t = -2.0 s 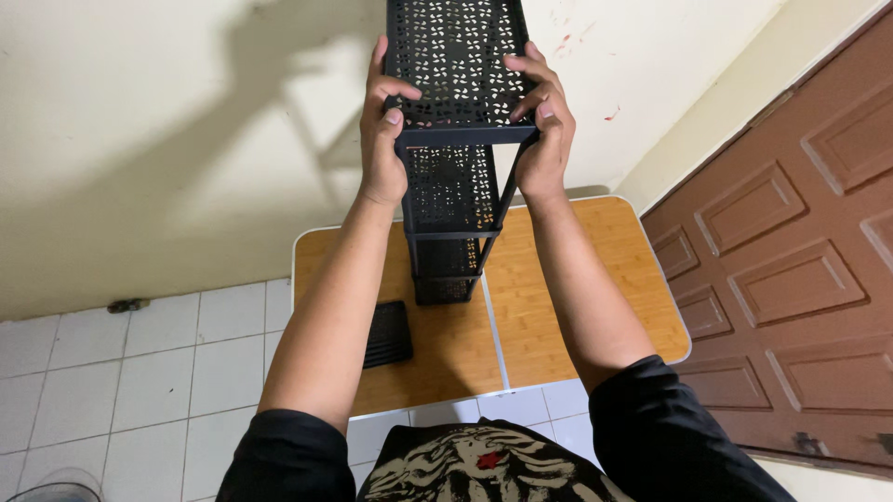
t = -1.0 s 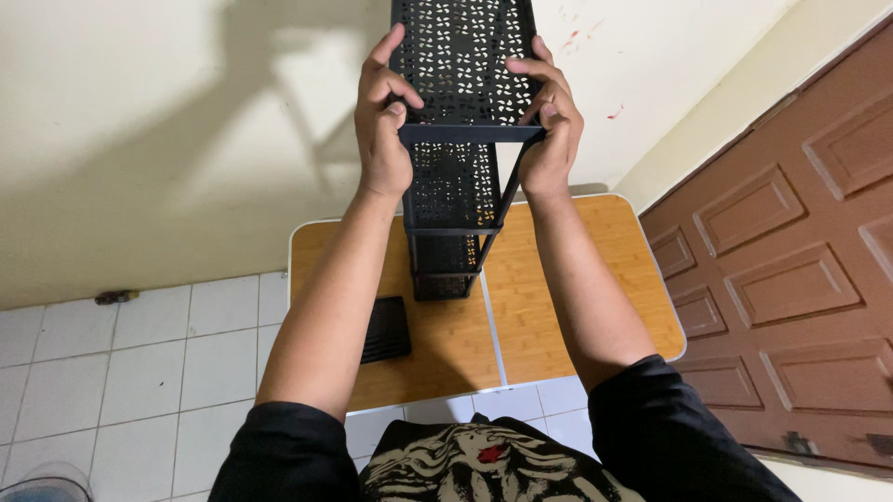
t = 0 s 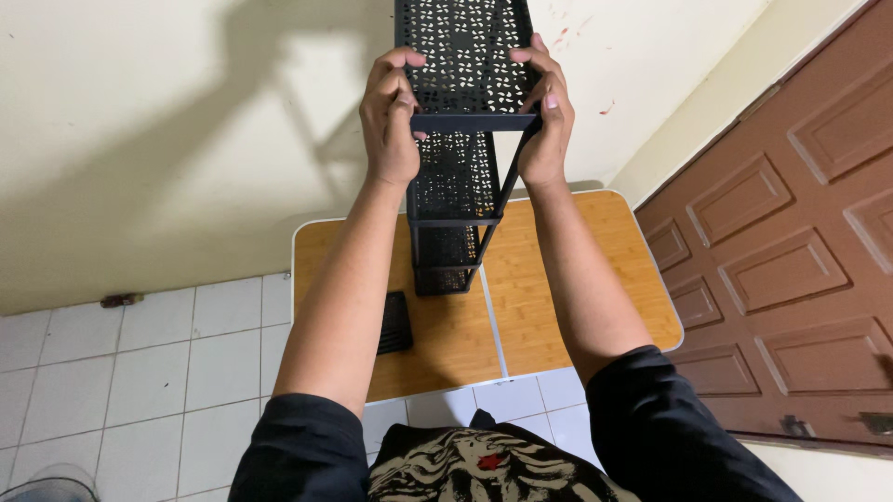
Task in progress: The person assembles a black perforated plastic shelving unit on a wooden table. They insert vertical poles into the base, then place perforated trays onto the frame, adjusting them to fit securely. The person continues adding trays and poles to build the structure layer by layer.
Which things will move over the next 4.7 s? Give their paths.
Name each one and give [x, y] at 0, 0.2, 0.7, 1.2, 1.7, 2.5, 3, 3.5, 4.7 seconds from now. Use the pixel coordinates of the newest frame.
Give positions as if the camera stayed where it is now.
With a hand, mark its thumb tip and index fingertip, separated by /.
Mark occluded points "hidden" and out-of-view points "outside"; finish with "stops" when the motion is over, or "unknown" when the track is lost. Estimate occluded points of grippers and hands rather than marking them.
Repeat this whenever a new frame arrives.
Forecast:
black perforated shelving unit: [459, 149] [459, 152] [453, 158] [453, 163] [454, 163] [453, 145] [450, 141] [466, 208] [466, 208]
left hand: [402, 93]/[407, 112] [398, 91]/[405, 112] [390, 113]/[396, 130] [382, 133]/[391, 151] [387, 128]/[395, 147] [393, 93]/[414, 89] [395, 80]/[417, 57] [376, 78]/[379, 52] [375, 210]/[378, 203]
right hand: [557, 91]/[526, 112] [557, 92]/[528, 114] [559, 108]/[523, 128] [562, 126]/[535, 153] [569, 128]/[530, 148] [545, 85]/[523, 106] [544, 69]/[518, 36] [551, 95]/[528, 79] [551, 210]/[530, 200]

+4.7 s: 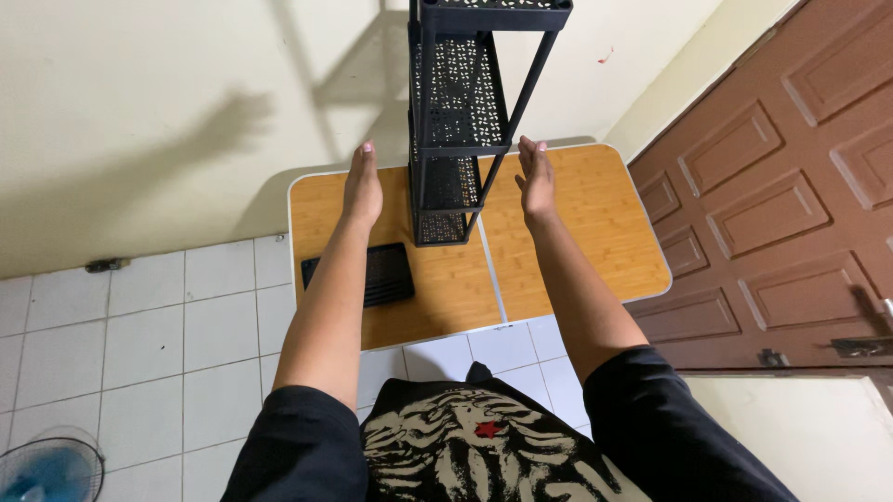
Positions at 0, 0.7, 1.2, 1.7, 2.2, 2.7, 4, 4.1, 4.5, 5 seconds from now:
left hand: [365, 143]/[367, 140] [343, 199]/[347, 191] [260, 237]/[270, 225] [206, 286]/[219, 272] [213, 272]/[236, 261] [267, 222]/[263, 216] [322, 254]/[310, 243] [327, 257]/[315, 245] [329, 284]/[329, 275] [331, 300]/[333, 296]
right hand: [544, 139]/[523, 133] [496, 197]/[478, 192] [409, 209]/[386, 215] [358, 221]/[339, 228] [369, 217]/[349, 222] [393, 200]/[380, 195] [398, 209]/[386, 211] [395, 217]/[383, 220] [361, 273]/[360, 261] [369, 295]/[366, 287]

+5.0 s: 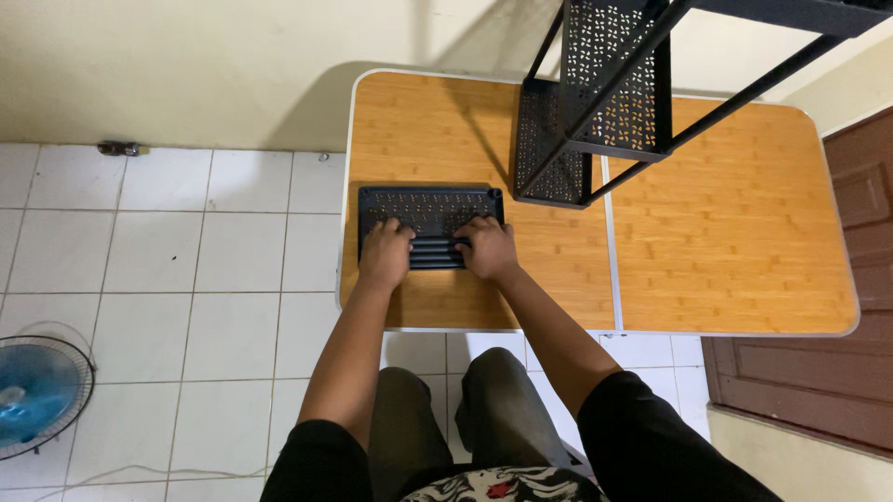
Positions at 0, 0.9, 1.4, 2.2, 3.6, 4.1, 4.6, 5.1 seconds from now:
black plastic pole: [434, 241] [415, 182] [365, 50] outside outside outside outside outside
left hand: [408, 242]/[411, 237] [380, 189]/[370, 182] [293, 39]/[242, 9] outside outside unknown
right hand: [458, 247]/[456, 235] [463, 194]/[457, 187] [439, 57]/[435, 57] outside outside outside unknown

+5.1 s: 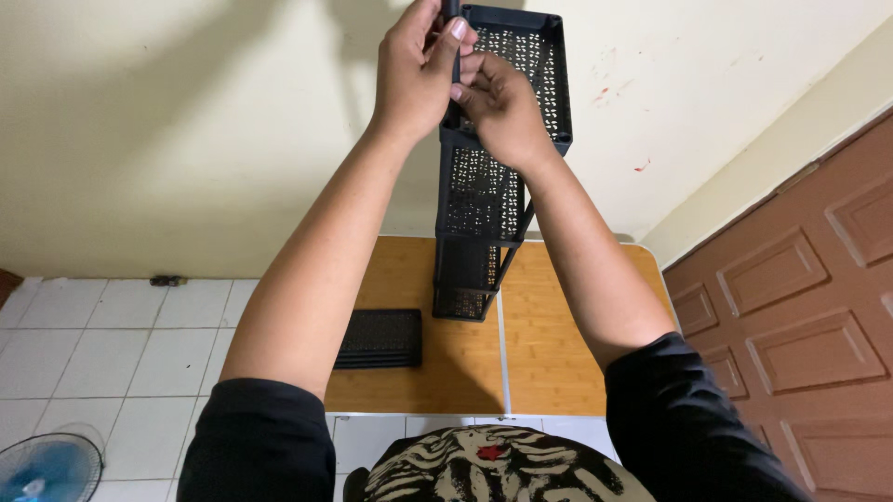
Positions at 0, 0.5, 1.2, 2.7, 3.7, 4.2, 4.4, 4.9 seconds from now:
black plastic pole: [453, 35] [457, 31] [463, 29] [469, 37] [455, 18] stops
left hand: [463, 20]/[466, 6] [467, 30]/[475, 7] [473, 32]/[479, 10] [481, 32]/[487, 7] [495, 25]/[472, 26] [508, 16]/[465, 41] outside/[456, 32] [454, 0]/outside
right hand: [452, 90]/[449, 76] [454, 98]/[446, 69] [465, 109]/[454, 88] [464, 115]/[456, 84] [459, 125]/[447, 115] [455, 125]/[440, 103] [453, 119]/[438, 102] [462, 126]/[447, 114]

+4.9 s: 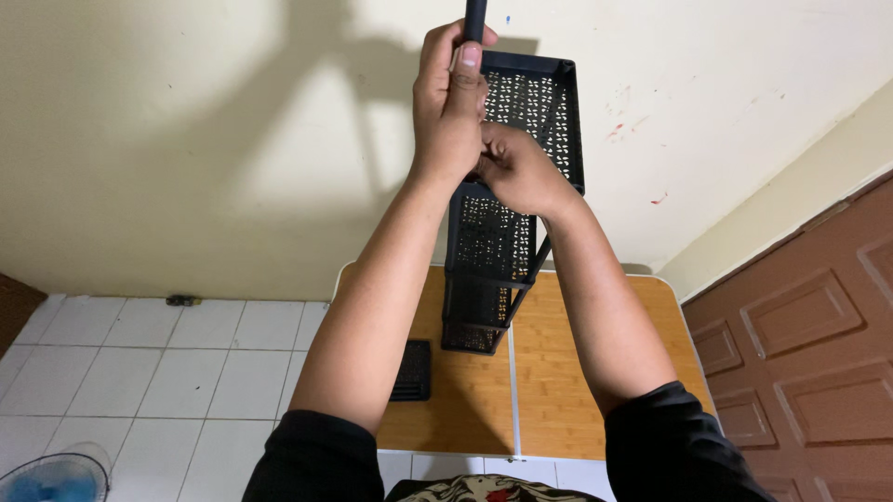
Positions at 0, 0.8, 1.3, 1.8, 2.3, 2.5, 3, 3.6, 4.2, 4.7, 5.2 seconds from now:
left hand: [470, 58]/[485, 40] [504, 69]/[463, 93] [439, 47]/[477, 65] [458, 44]/[478, 56] [462, 41]/[481, 64] [464, 52]/[474, 76] [503, 61]/[465, 81] [500, 68]/[458, 86] [488, 38]/[481, 64] [474, 39]/[494, 20] [517, 56]/[481, 76]
right hand: [475, 167]/[461, 156] [449, 173]/[438, 159] [453, 173]/[445, 159] [451, 161]/[435, 146] [462, 158]/[442, 145] [464, 162]/[443, 154] [454, 163]/[437, 147] [446, 158]/[433, 142] [455, 145]/[440, 153] [471, 162]/[447, 154] [466, 156]/[463, 173]

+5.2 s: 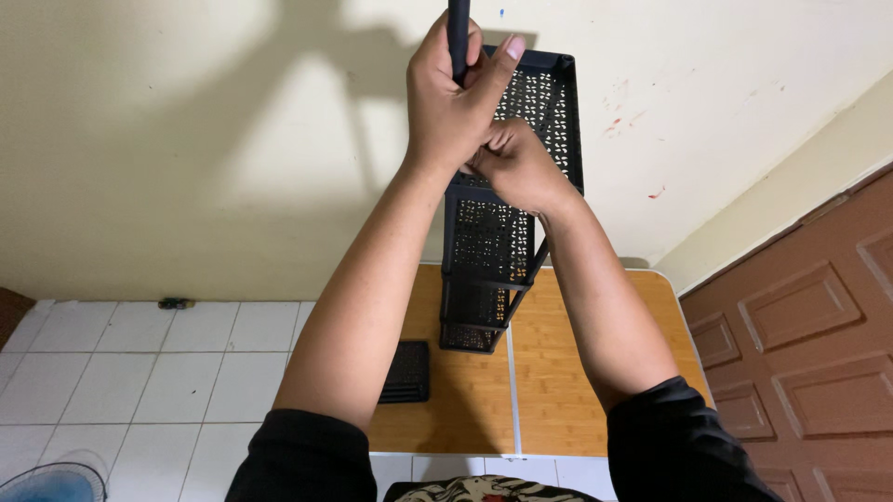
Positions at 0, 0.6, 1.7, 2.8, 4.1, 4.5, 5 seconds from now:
left hand: [514, 49]/[476, 69] [514, 57]/[472, 78] [476, 23]/outside [511, 49]/[472, 59] outside/[496, 7] [482, 23]/[494, 27] [523, 31]/[483, 52]
right hand: [463, 152]/[460, 170] [455, 153]/[443, 148] [460, 136]/[443, 138] [454, 150]/[435, 152] [462, 134]/[453, 121] [466, 148]/[457, 145] [460, 149]/[450, 145]

